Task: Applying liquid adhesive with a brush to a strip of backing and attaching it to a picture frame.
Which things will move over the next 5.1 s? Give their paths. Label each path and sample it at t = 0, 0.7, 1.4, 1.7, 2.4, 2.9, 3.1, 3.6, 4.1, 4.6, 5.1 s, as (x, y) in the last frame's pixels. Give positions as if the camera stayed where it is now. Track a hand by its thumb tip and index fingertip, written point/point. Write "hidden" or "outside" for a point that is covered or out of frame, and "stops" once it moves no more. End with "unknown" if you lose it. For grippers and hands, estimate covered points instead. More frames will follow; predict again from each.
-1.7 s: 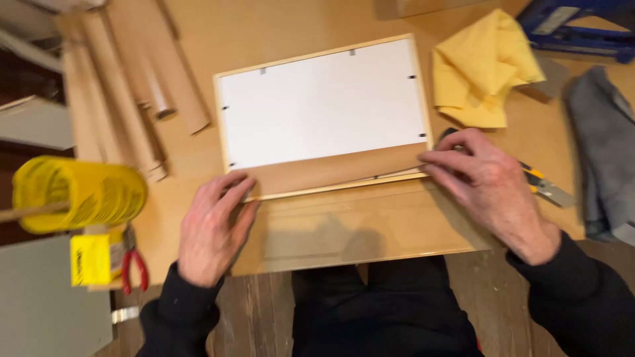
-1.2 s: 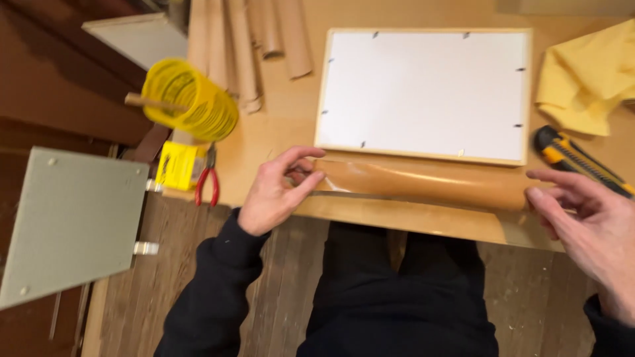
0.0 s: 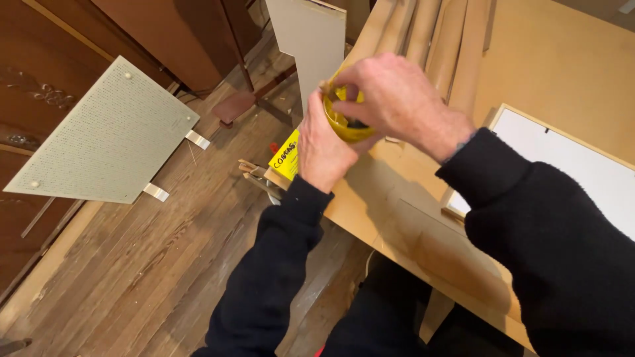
brown paper tape strip: (464, 266) (464, 266) (464, 266) (464, 266) (489, 270) (489, 274) (492, 274) (475, 266) (474, 268) (487, 272) (466, 267)
yellow plastic cup: (349, 111) (367, 133) (369, 141) (369, 122) stops
foam brush with wooden handle: (342, 107) (373, 114) (377, 125) (494, 88) (598, 308) (515, 263) (513, 264) (593, 320) outside (515, 267) outside
left hand: (383, 132)/(327, 83) (371, 154)/(343, 100) (371, 164)/(347, 113) (389, 154)/(336, 98) (440, 267)/(448, 243) (441, 268)/(449, 237) (440, 267)/(450, 238) (445, 263)/(455, 240) (448, 263)/(464, 245) (435, 261)/(453, 239) (447, 257)/(459, 242)
right hand: (339, 106)/(341, 91) (367, 107)/(389, 99) (373, 119)/(393, 113) (542, 65)/(515, 72) (626, 308)/outside (518, 264)/(531, 257) (516, 264)/(531, 258) (597, 319)/(613, 317) outside (515, 269)/(534, 261) outside

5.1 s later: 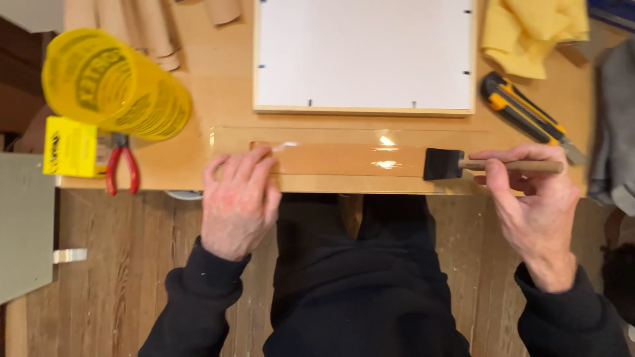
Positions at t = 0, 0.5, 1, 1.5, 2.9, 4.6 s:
brown paper tape strip: (347, 160) (362, 155) (365, 155) (341, 167) (317, 166) (364, 167)
foam brush with wooden handle: (492, 165) (470, 158) (546, 154) (361, 134) (213, 161) (81, 94)
left hand: (271, 179)/(269, 158) (276, 170)/(279, 154) (280, 166)/(278, 156) (396, 218)/(363, 177) (386, 216)/(351, 178) (348, 174)/(328, 129)
right hand: (491, 160)/(508, 154) (472, 155)/(480, 145) (548, 144)/(559, 140) (347, 145)/(360, 120) (205, 173)/(224, 148) (549, 167)/(583, 117)

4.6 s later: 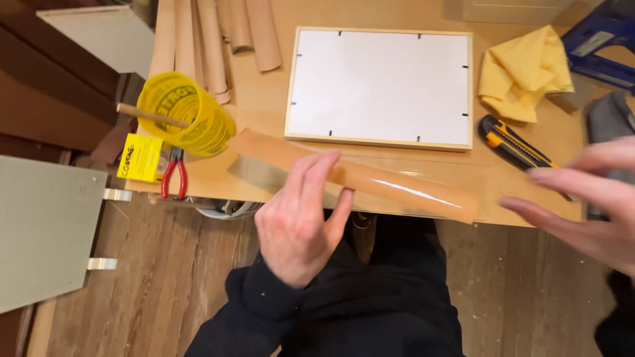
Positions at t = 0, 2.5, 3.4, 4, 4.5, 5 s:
brown paper tape strip: (353, 176) (419, 144) (371, 139) (369, 140) stops
left hand: (344, 187)/(330, 149) (289, 157)/(275, 115) (288, 129)/(284, 96) (283, 129)/(280, 98) stops
right hand: (520, 201)/(537, 158) (534, 132)/(532, 124) (462, 145)/(460, 140) (450, 146)/(448, 146) (448, 148)/(446, 148) (444, 155)/(445, 148)

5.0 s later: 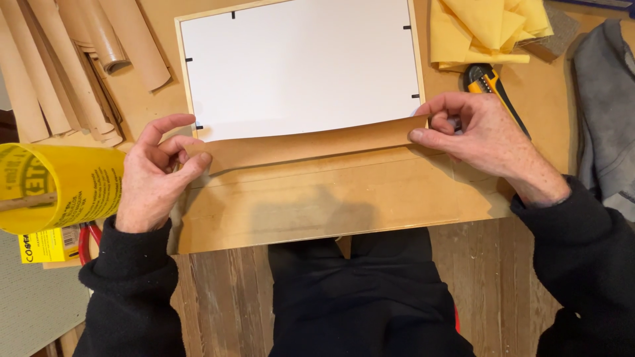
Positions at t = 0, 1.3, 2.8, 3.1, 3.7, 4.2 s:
right hand: (415, 136)/(418, 122) (417, 139)/(419, 123) (434, 139)/(456, 113) (434, 139)/(457, 112) (450, 128)/(469, 106) (434, 140)/(459, 110)

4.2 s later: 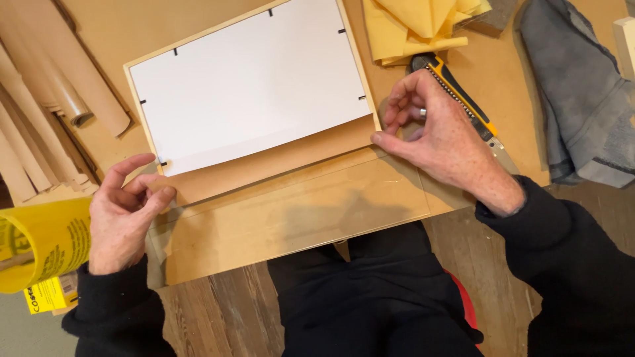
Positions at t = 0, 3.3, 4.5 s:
brown paper tape strip: (275, 162) (259, 176) (266, 172)
left hand: (167, 194)/(152, 159) (176, 217)/(143, 185) (163, 244)/(156, 232)
right hand: (377, 138)/(394, 106) (423, 113)/(440, 123) (434, 108)/(450, 114)

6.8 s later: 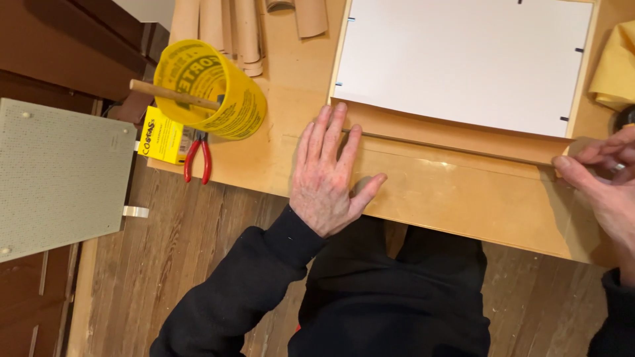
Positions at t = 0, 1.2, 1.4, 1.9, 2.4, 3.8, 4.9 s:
brown paper tape strip: (449, 136) (452, 152) stops
left hand: (382, 177)/(354, 126) (315, 225)/(367, 213) (333, 241)/(384, 227) (359, 320)/(390, 288) (325, 328)/(390, 296) (370, 349)/outside (318, 337)/(387, 356)
right hand: (567, 163)/(599, 159) (483, 288)/(476, 241) (444, 294)/(439, 245) (444, 307)/(444, 318) (451, 310)/(443, 321) outside/(387, 310) outside/(370, 311)

